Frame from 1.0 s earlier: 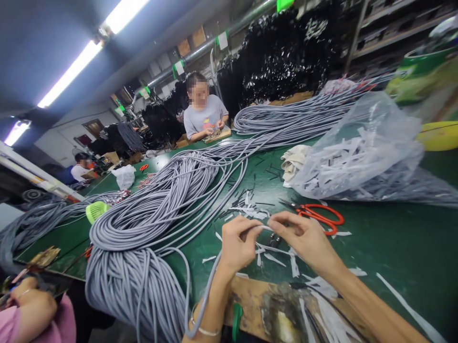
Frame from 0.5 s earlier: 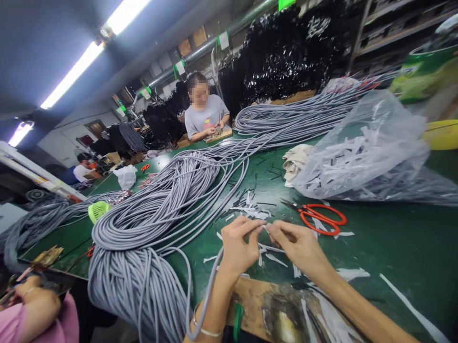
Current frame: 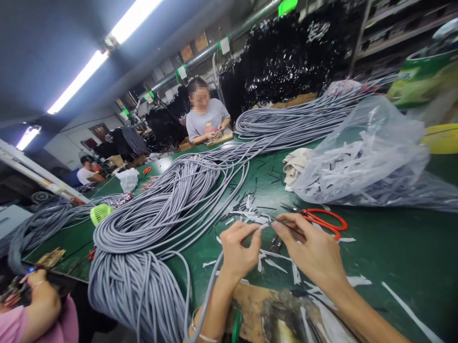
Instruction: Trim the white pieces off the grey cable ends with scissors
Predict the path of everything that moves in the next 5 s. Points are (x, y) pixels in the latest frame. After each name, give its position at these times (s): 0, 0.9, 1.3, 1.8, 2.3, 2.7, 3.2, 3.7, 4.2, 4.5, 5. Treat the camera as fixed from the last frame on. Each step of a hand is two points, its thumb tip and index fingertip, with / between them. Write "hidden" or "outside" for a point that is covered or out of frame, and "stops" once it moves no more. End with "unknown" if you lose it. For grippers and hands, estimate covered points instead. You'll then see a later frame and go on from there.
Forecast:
small dark metal snips: (290, 227) hidden hidden (291, 231) (280, 231) (285, 235) (286, 235) hidden hidden hidden hidden
grey cable: (253, 231) (252, 231) (253, 232) (254, 235) (252, 234) (250, 231) (252, 234) (262, 238) (268, 243) (254, 231) (246, 228)
left hand: (258, 228)/(265, 228) (255, 228)/(263, 226) (256, 228)/(263, 226) (263, 232)/(270, 236) (262, 228)/(269, 231) (258, 228)/(265, 228) (258, 230)/(268, 240) (265, 236)/(274, 238) (272, 242)/(285, 244) (260, 232)/(263, 221) (251, 223)/(255, 227)
right hand: (275, 219)/(276, 227) (272, 229)/(272, 232) (274, 229)/(273, 230) (274, 220)/(271, 218) (265, 226)/(275, 237) (268, 226)/(264, 230) (267, 228)/(261, 217) (268, 220)/(281, 242) (273, 215)/(280, 231) (270, 232)/(285, 246) (274, 231)/(269, 240)

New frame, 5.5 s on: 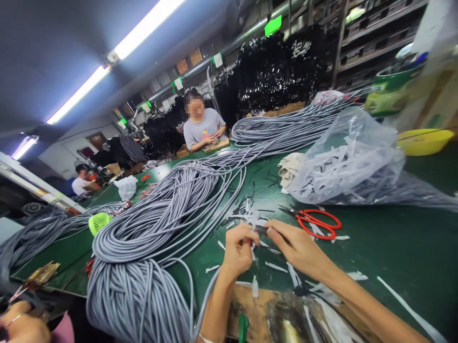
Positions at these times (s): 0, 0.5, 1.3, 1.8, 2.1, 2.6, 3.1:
red-handled scissors: (313, 221) (313, 221) (313, 221) (300, 216) (297, 220) (276, 243) (272, 246)
small dark metal snips: (276, 234) (286, 234) (283, 233) (271, 241) stops
grey cable: (250, 236) (250, 238) (247, 229) (241, 227) (237, 226) stops
left hand: (251, 231)/(255, 251) (254, 230)/(264, 241) (260, 223)/(263, 225) (253, 219)/(244, 226) (250, 220)/(243, 221) (246, 221)/(240, 226) (241, 223)/(245, 236)
right hand: (264, 228)/(262, 237) (268, 222)/(274, 239) (264, 226)/(267, 241) (295, 220)/(291, 221) (304, 223)/(297, 224) (255, 234)/(269, 234) (254, 236)/(269, 244)

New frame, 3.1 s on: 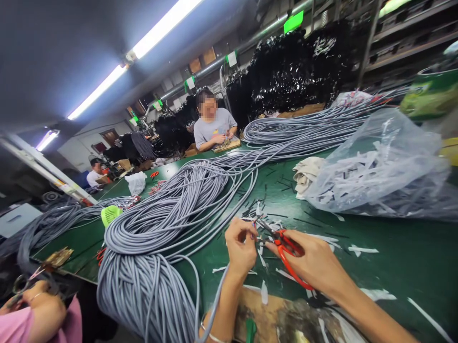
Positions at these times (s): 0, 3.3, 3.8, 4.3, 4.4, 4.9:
red-handled scissors: (288, 252) (327, 239) stops
small dark metal snips: (285, 247) (285, 247) (281, 259) (307, 255) (312, 271) (323, 245)
grey cable: (245, 229) (190, 262) hidden hidden hidden hidden
grey cable: hidden hidden (122, 230) (215, 248) (251, 252) (282, 242)
left hand: (253, 225)/(257, 239) (200, 261)/(192, 267) (114, 223)/(125, 229) (213, 259)/(217, 248) (246, 253)/(253, 248) (276, 243)/(289, 243)
right hand: (267, 239)/(282, 250) (289, 240)/(294, 248) (283, 260)/(285, 270) (274, 237)/(278, 250) (280, 247)/(277, 256) (288, 231)/(287, 240)

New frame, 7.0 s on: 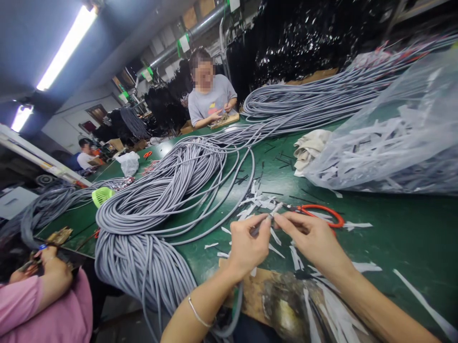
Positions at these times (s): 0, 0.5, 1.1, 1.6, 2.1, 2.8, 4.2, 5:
small dark metal snips: (298, 227) (298, 239) (294, 230) (297, 227) (295, 225) (295, 224) (300, 223) (303, 219)
grey cable: (263, 223) (262, 224) (254, 219) (264, 221) (258, 218) (257, 218) (259, 220) (266, 221)
left hand: (268, 219)/(279, 224) (262, 218)/(273, 222) (258, 215)/(264, 213) (265, 221)/(272, 216) (256, 212)/(266, 229) (258, 208)/(260, 229) (272, 211)/(266, 220) (283, 218)/(269, 224)
right hand: (273, 214)/(272, 231) (271, 230)/(265, 237) (275, 213)/(273, 217) (273, 214)/(270, 228) (281, 210)/(278, 217) (270, 216)/(270, 215) (279, 212)/(266, 207) (280, 209)/(277, 213)

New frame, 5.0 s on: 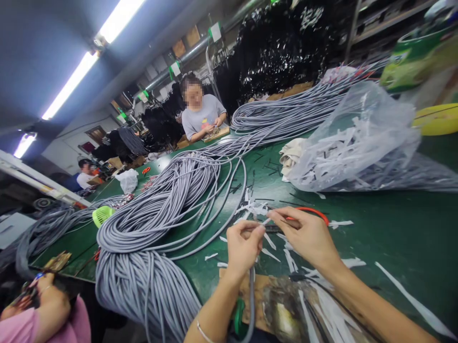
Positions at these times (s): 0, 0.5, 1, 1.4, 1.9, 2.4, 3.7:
small dark metal snips: (289, 222) (289, 228) (288, 233) (290, 231) hidden hidden hidden
grey cable: (258, 227) (259, 233) (253, 235) (252, 232) (259, 234) (265, 236) (254, 230)
left hand: (271, 222)/(261, 229) (260, 228)/(264, 242) (259, 215)/(259, 231) (255, 226)/(247, 219) (260, 232)/(272, 234) (261, 233)/(273, 234) (253, 225)/(258, 220)
right hand: (267, 214)/(266, 218) (265, 223)/(257, 217) (262, 223)/(261, 230) (265, 219)/(267, 228) (265, 216)/(279, 239) (254, 224)/(276, 242) (267, 221)/(270, 228)

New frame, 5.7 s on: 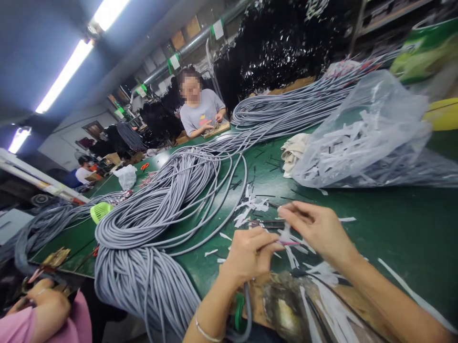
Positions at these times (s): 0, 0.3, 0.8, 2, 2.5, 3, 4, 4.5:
small dark metal snips: (270, 225) hidden hidden hidden (275, 225) (279, 229) (276, 236) (285, 220)
grey cable: (268, 243) (247, 229) (251, 226) (240, 227) (241, 229) (244, 229) (252, 233) (254, 224)
left hand: (275, 236)/(280, 241) (251, 221)/(257, 239) (252, 223)/(262, 224) (248, 218)/(249, 224) (248, 219)/(251, 226) (250, 219)/(253, 229) (256, 230)/(262, 230) (262, 223)/(265, 218)
right hand: (277, 208)/(282, 218) (268, 220)/(262, 219) (261, 231)/(268, 249) (273, 216)/(265, 206) (260, 220)/(260, 212) (262, 220)/(259, 218) (268, 238)/(260, 246) (268, 209)/(274, 222)

